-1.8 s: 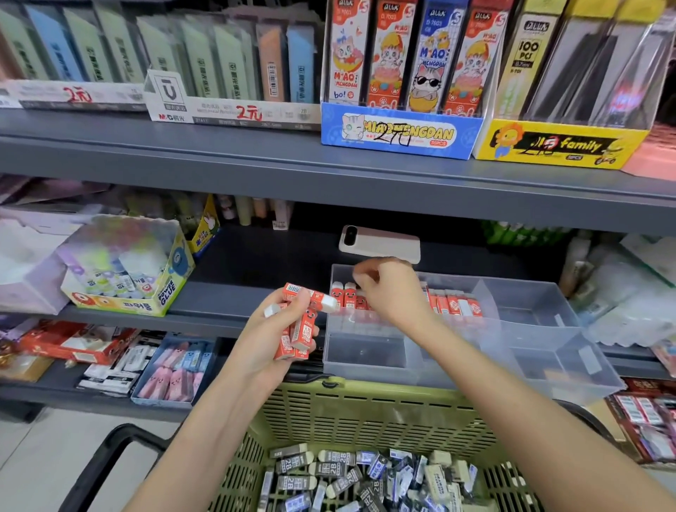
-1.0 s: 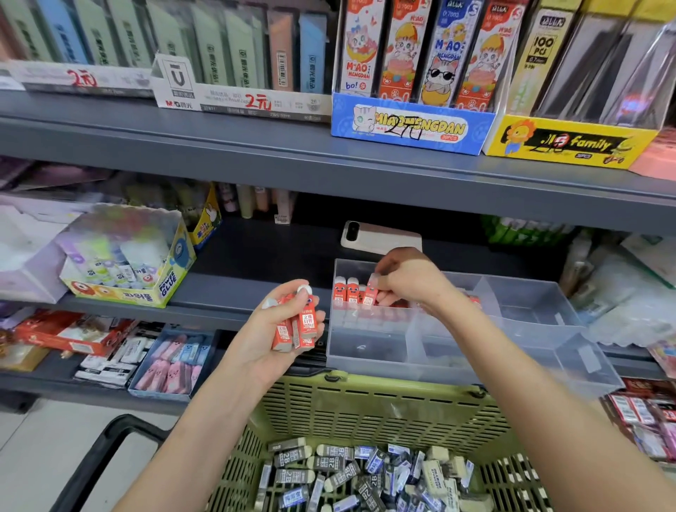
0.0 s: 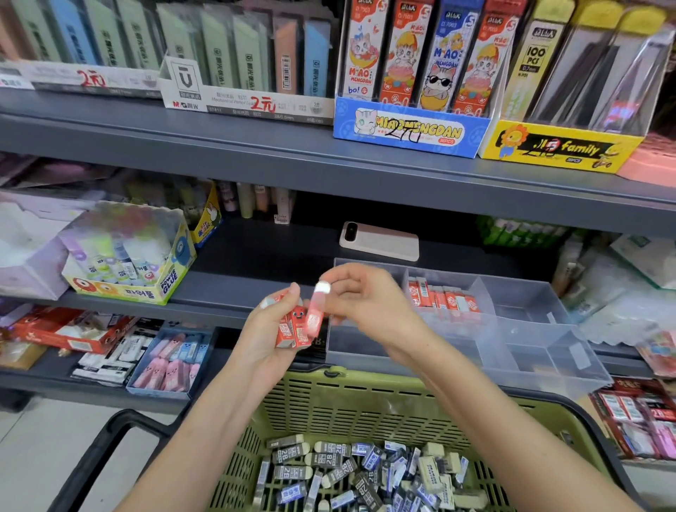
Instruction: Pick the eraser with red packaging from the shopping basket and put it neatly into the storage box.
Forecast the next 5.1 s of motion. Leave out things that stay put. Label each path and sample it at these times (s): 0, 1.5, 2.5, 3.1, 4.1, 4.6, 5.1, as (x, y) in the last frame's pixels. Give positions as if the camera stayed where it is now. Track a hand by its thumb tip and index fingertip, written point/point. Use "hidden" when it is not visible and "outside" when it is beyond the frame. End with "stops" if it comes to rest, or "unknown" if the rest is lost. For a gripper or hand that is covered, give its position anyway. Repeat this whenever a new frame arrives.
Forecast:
red-sleeved eraser: (316, 308) (391, 284) hidden (387, 296) stops
red-sleeved eraser: hidden (307, 317) (323, 299) (398, 276) (400, 292) stops
red-sleeved eraser: hidden hidden hidden hidden hidden (307, 314) (328, 290)
left hand: (303, 288)/(305, 291) (301, 288)/(313, 297) (312, 292)/(328, 295) (322, 274)/(332, 287) (319, 284)/(325, 297) (295, 273)/(322, 277) (294, 268)/(326, 263)
right hand: (316, 300)/(320, 288) (387, 266)/(394, 259) (339, 295)/(336, 289) (397, 256)/(395, 255) (390, 274)/(394, 267) (377, 269)/(382, 282) (328, 296)/(323, 304)

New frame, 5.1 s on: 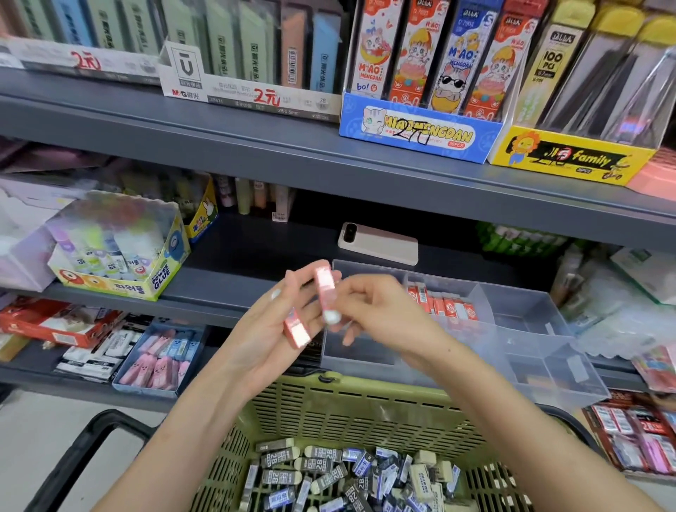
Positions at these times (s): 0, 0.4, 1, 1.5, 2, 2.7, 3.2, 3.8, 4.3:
red-sleeved eraser: (326, 292) (365, 279) (338, 292) stops
red-sleeved eraser: (297, 329) (270, 315) (296, 293) (355, 274) (351, 290) stops
left hand: (292, 268)/(325, 264) (267, 271)/(285, 294) (288, 281)/(293, 273) (320, 294)/(325, 282) (334, 317)/(333, 290) outside/(404, 511) outside outside outside
right hand: (326, 299)/(321, 307) (354, 262)/(365, 277) (340, 269)/(343, 273) (355, 268)/(357, 249) (350, 279)/(355, 282) outside outside outside outside

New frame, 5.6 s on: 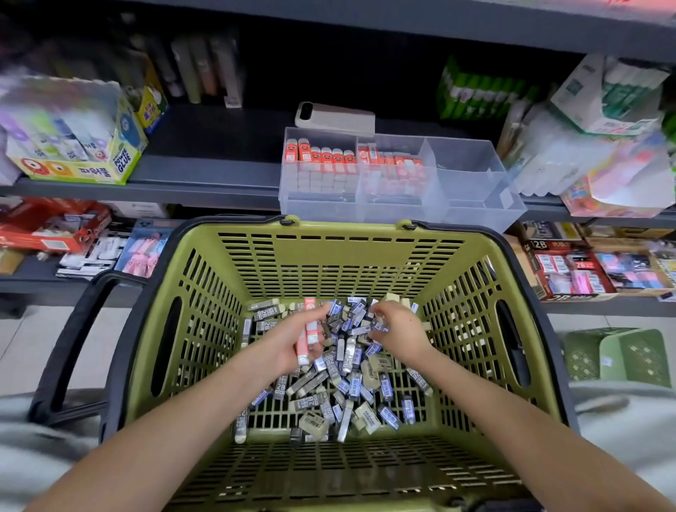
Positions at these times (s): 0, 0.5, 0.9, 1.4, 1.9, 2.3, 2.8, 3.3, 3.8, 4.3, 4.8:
red-sleeved eraser: hidden hidden hidden hidden hidden hidden hidden hidden (387, 146) (402, 141) (417, 133)
red-sleeved eraser: (311, 320) (308, 315) (315, 319) (327, 313) (371, 246) (388, 169) (386, 143) (417, 127) (387, 139) (389, 137) (350, 139)
red-sleeved eraser: (302, 349) (301, 341) (306, 345) (317, 345) (358, 283) (371, 213) (367, 187) (395, 175) (368, 187) (367, 182) (330, 181)
pale yellow eraser: hidden hidden hidden (380, 291) (402, 246) (455, 151) (439, 179) hidden hidden hidden hidden
pale yellow eraser: hidden hidden hidden hidden (395, 255) (412, 174) (404, 148) (442, 118) (436, 175) hidden hidden
left hand: (336, 310)/(329, 321) (333, 307)/(329, 313) (339, 315)/(334, 319) (351, 300)/(346, 303) (402, 241)/(398, 239) (413, 163)/(400, 165) (406, 136)/(392, 142) (439, 120)/(422, 129) (393, 122)/(390, 146) (408, 149)/(405, 154) (357, 120)/(366, 151)
right hand: (370, 329)/(370, 309) (373, 315)/(394, 300) (369, 330)/(375, 300) (370, 300)/(369, 283) (396, 244)/(393, 221) (462, 145)/(462, 141) (446, 161)/(435, 175) (446, 120)/(439, 127) (438, 163)/(430, 173) (418, 125)/(410, 128) (417, 138)/(427, 150)

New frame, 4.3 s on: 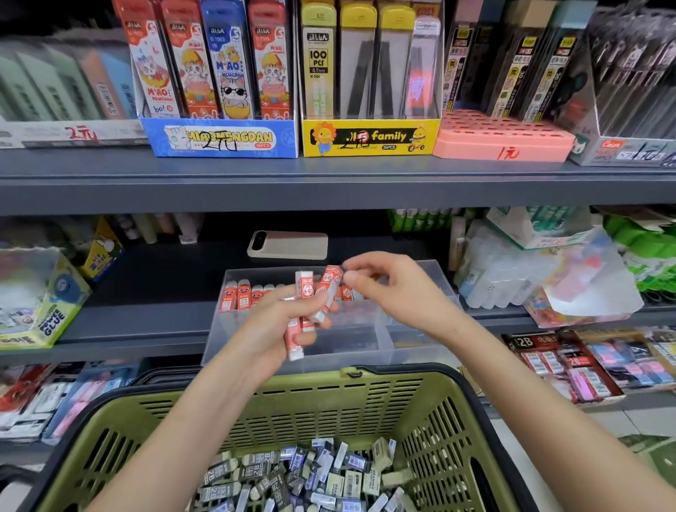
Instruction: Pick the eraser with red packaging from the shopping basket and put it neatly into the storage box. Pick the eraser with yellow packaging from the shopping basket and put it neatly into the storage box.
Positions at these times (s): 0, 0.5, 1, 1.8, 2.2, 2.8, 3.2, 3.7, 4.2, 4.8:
red-sleeved eraser: (328, 289) (348, 275) (329, 287) hidden hidden hidden hidden hidden hidden hidden
red-sleeved eraser: (305, 299) (267, 304) (249, 310) (341, 274) (343, 290) hidden hidden hidden hidden hidden
red-sleeved eraser: (294, 338) (254, 340) (227, 352) (270, 328) (271, 319) (313, 297) (360, 285) (349, 288) hidden hidden
left hand: (333, 300)/(335, 300) (277, 277)/(296, 299) (257, 283)/(279, 295) (284, 294)/(288, 289) (277, 310)/(277, 292) (312, 288)/(309, 291) (337, 341)/(330, 297) (336, 342)/(331, 302) (289, 422)/(291, 411) (295, 492)/(304, 473)
right hand: (342, 274)/(337, 274) (348, 280)/(362, 289) (330, 290)/(346, 288) (342, 274)/(351, 290) (345, 285)/(354, 293) (327, 296)/(320, 301) (355, 254)/(370, 249) (345, 271)/(353, 271) (365, 437)/(367, 452) (403, 469)/(378, 442)

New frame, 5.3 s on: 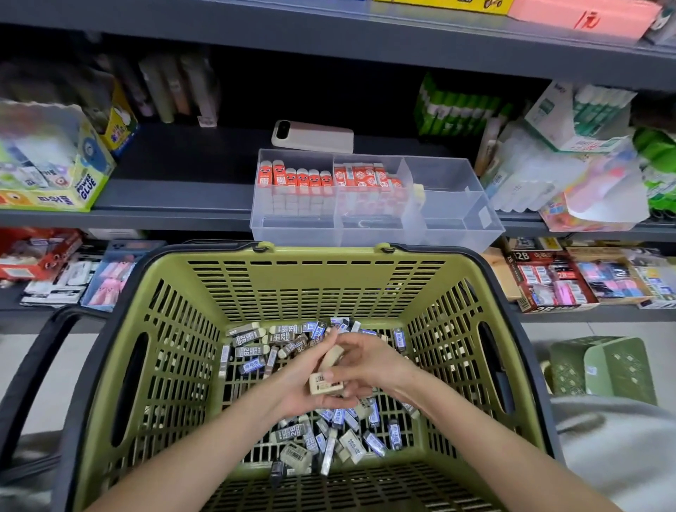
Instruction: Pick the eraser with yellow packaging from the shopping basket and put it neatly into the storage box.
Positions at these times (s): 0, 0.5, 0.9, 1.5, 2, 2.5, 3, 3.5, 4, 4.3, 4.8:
pale yellow eraser: hidden hidden hidden hidden hidden hidden (358, 367) (401, 254) (421, 181) stops
pale yellow eraser: hidden hidden hidden hidden hidden (330, 365) (314, 340) (340, 302) (369, 192) (370, 169) (402, 163)
pale yellow eraser: hidden hidden hidden hidden hidden (307, 360) (297, 346) (321, 308) (348, 204) (350, 180) (373, 176)
pale yellow eraser: hidden hidden hidden hidden hidden (314, 383) (304, 366) (328, 330) (363, 227) (363, 202) (378, 197)
left hand: (343, 331)/(361, 362) (316, 343)/(324, 348) (323, 359)/(326, 351) (329, 366)/(330, 353) (334, 367)/(334, 344) (322, 318)/(342, 352) (321, 321)/(333, 345) (345, 275)/(360, 302) (381, 154)/(385, 188) (379, 131)/(382, 166) (391, 123)/(389, 160)
right hand: (323, 380)/(318, 355) (369, 354)/(379, 332) (356, 349)/(374, 357) (336, 351)/(356, 345) (337, 361)/(344, 351) (324, 363)/(319, 354) (347, 363)/(365, 366) (399, 260)/(399, 245) (418, 172)/(415, 170) (425, 173)/(416, 171) (398, 156)/(404, 153)

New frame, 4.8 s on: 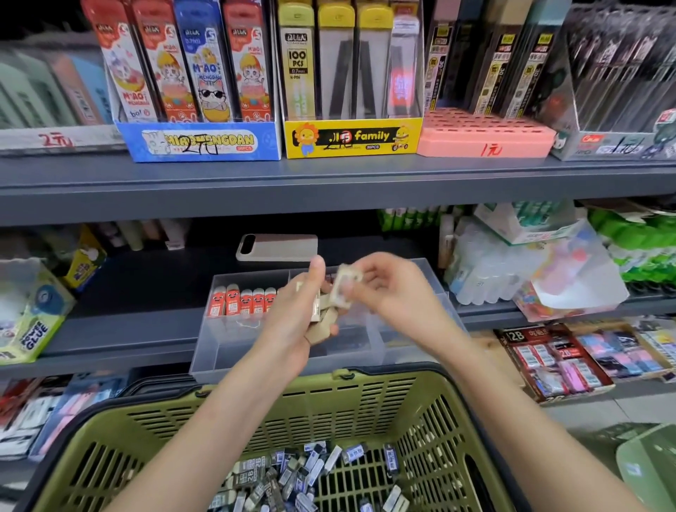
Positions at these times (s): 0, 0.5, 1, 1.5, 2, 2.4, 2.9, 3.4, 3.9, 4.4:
pale yellow eraser: (344, 286) (377, 287) hidden hidden hidden hidden hidden hidden hidden hidden
pale yellow eraser: hidden (320, 302) (333, 298) (355, 300) (400, 294) (392, 301) hidden hidden hidden hidden
pale yellow eraser: (314, 305) (301, 306) (312, 298) (334, 295) (322, 301) (328, 295) (361, 291) (391, 293) (391, 295) (393, 298)
pale yellow eraser: (321, 327) (314, 326) (323, 322) (335, 325) (323, 325) (322, 330) (328, 337) (320, 309) (343, 298) (403, 266)
left hand: (323, 256)/(332, 284) (308, 263)/(322, 294) (320, 260)/(334, 285) (339, 253)/(363, 291) (323, 267)/(330, 292) (337, 306)/(342, 302) (359, 290)/(365, 311) (328, 299)/(338, 296) (328, 281)/(337, 297) (345, 309)/(340, 300)
right hand: (339, 281)/(346, 275) (374, 275)/(369, 271) (341, 297)/(332, 277) (349, 309)/(345, 296) (397, 280)/(390, 283) (389, 282)/(394, 297) (359, 282)/(354, 279) (391, 281)/(384, 287) (347, 290)/(363, 325) (406, 259)/(407, 252)

